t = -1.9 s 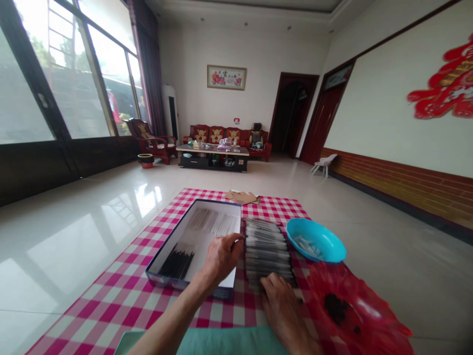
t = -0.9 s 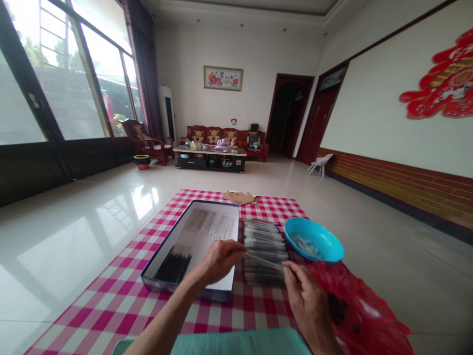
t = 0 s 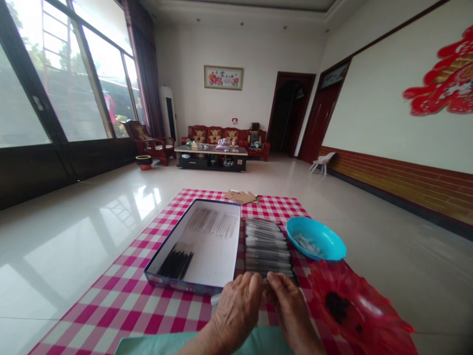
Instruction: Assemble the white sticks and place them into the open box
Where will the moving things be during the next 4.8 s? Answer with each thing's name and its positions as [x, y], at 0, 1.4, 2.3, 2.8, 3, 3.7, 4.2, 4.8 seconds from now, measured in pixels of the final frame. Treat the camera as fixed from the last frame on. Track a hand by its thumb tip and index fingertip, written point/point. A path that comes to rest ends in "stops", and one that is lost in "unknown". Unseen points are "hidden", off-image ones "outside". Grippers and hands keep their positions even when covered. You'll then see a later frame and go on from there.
translucent white pen barrel: [242, 291] [238, 296] [237, 297] [237, 298] [237, 298] [234, 303] [236, 300] [232, 298]
left hand: [256, 287]/[259, 292] [252, 292]/[257, 297] [250, 294]/[256, 298] [250, 294]/[256, 298] [249, 296]/[255, 300] [251, 294]/[257, 299] [254, 294]/[260, 300] [257, 294]/[259, 301]
right hand: [269, 274]/[270, 282] [263, 283]/[260, 282] [264, 284]/[261, 282] [265, 282]/[260, 280] [264, 280]/[262, 290] [306, 277]/[301, 274] [280, 285]/[272, 280] [282, 278]/[277, 277]

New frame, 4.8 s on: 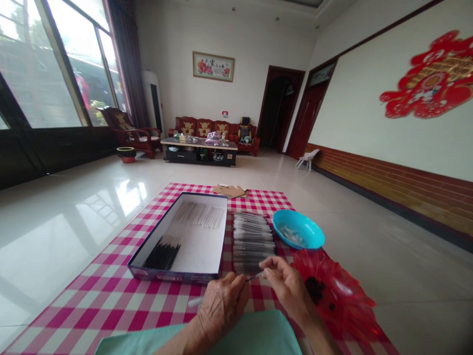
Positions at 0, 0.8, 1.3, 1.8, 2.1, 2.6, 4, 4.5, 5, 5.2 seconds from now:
shallow blue box with white interior: [185, 237] [185, 237] [185, 237] [167, 252] [161, 260] [163, 263] [167, 260] stops
translucent white pen barrel: [219, 290] [216, 290] [131, 260] [61, 263] [65, 246] [103, 230] [113, 264] [219, 286] [256, 289] [236, 293]
thin black pen refill: [256, 275] [253, 273] [235, 241] [218, 262] [207, 269] hidden hidden [137, 270] stops
left hand: [243, 284]/[245, 290] [242, 282]/[243, 286] [178, 235]/[176, 230] [103, 247]/[113, 248] [101, 240]/[115, 239] [133, 227]/[140, 228] [148, 260]/[151, 263] [278, 327]/[282, 309] [271, 348]/[282, 330] [229, 304]/[239, 298]
right hand: [266, 268]/[262, 267] [264, 271]/[259, 271] [256, 238]/[251, 240] [237, 257]/[231, 261] [229, 263]/[222, 268] [223, 274]/[217, 280] unknown

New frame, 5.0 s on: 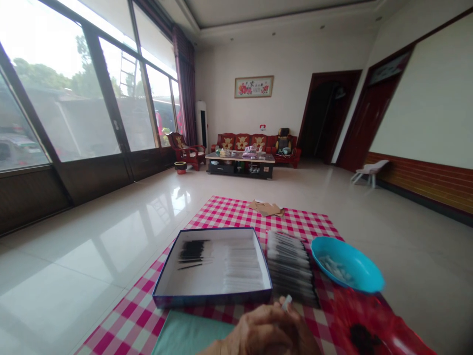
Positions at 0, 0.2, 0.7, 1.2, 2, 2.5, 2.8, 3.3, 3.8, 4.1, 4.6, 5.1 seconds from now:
translucent white pen barrel: [284, 308] [267, 309] [258, 314] [256, 319] [259, 322] [260, 314] [264, 319] [265, 314] [268, 320] [271, 320] [267, 314] [270, 314]
small white pen cap: [289, 299] [292, 302] [274, 308] [275, 309] [276, 312] [275, 306] [278, 306] [280, 306] [284, 308] [283, 306] [280, 303] [280, 302]
left hand: outside/[307, 352] [260, 315]/[269, 313] [264, 314]/[265, 321] [258, 320]/[264, 322] [268, 322]/[269, 336] [261, 317]/[263, 328] [274, 316]/[270, 330] [264, 313]/[267, 321] [276, 315]/[272, 331] stops
right hand: [274, 324]/[271, 308] [285, 309]/[281, 302] [274, 310]/[268, 308] [269, 307]/[270, 322] [274, 311]/[272, 319] [272, 305]/[270, 313] [277, 307]/[275, 319] [273, 305]/[269, 306] [280, 309]/[272, 306] [283, 309]/[273, 302] [277, 306]/[271, 304] [281, 306]/[271, 297]

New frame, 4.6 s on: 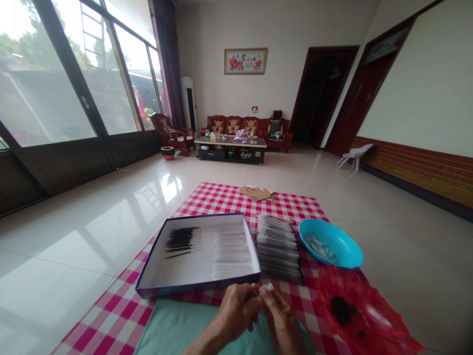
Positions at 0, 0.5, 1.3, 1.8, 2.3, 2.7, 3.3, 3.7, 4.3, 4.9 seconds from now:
translucent white pen barrel: [256, 298] [259, 298] [272, 310] [260, 321] [256, 316] [256, 313] [204, 226] [221, 222] [224, 223] hidden
small white pen cap: [269, 287] [269, 285] [283, 292] [318, 262] hidden hidden hidden hidden hidden hidden
left hand: [265, 297]/[262, 311] [266, 297]/[264, 313] [271, 306]/[276, 320] [260, 311]/[264, 335] [262, 307]/[266, 318] [260, 308]/[265, 308] [218, 224]/[214, 227] [226, 221]/[225, 220] [221, 229]/[224, 225] [238, 258]/[240, 253]
right hand: [266, 290]/[260, 288] [269, 290]/[260, 281] [282, 292]/[273, 289] [325, 264]/[315, 261] [326, 242]/[325, 247] [296, 266]/[292, 259] [270, 304]/[263, 293] unknown

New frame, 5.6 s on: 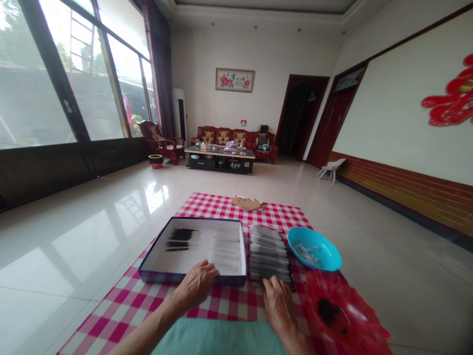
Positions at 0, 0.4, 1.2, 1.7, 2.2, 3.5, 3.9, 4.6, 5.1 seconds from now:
translucent white pen barrel: [271, 283] [272, 287] [249, 288] [234, 299] [234, 298] [233, 291] stops
left hand: [214, 277]/[214, 285] [222, 277]/[229, 265] [230, 287]/[233, 289] [247, 301]/[251, 301] [249, 299]/[250, 301] [249, 293]/[248, 293] stops
right hand: [272, 289]/[263, 288] [270, 285]/[264, 285] [272, 288]/[266, 283] [255, 296]/[254, 303] [256, 293]/[253, 296] [256, 292]/[253, 284] [256, 292]/[253, 291] [256, 291]/[254, 285] [257, 293]/[256, 289]

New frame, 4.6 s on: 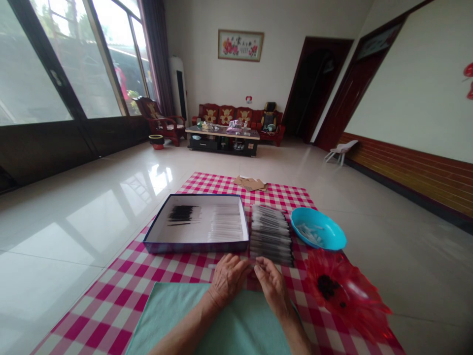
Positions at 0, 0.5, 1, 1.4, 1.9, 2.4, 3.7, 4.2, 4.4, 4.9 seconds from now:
translucent white pen barrel: [234, 265] [233, 266] [233, 266] [231, 269] [232, 271] [228, 270] hidden hidden [167, 218] [209, 253]
right hand: [257, 266]/[255, 260] [258, 268]/[257, 265] [314, 264]/[312, 261] [280, 267]/[274, 260] [270, 265]/[269, 267] [292, 262]/[289, 262] unknown

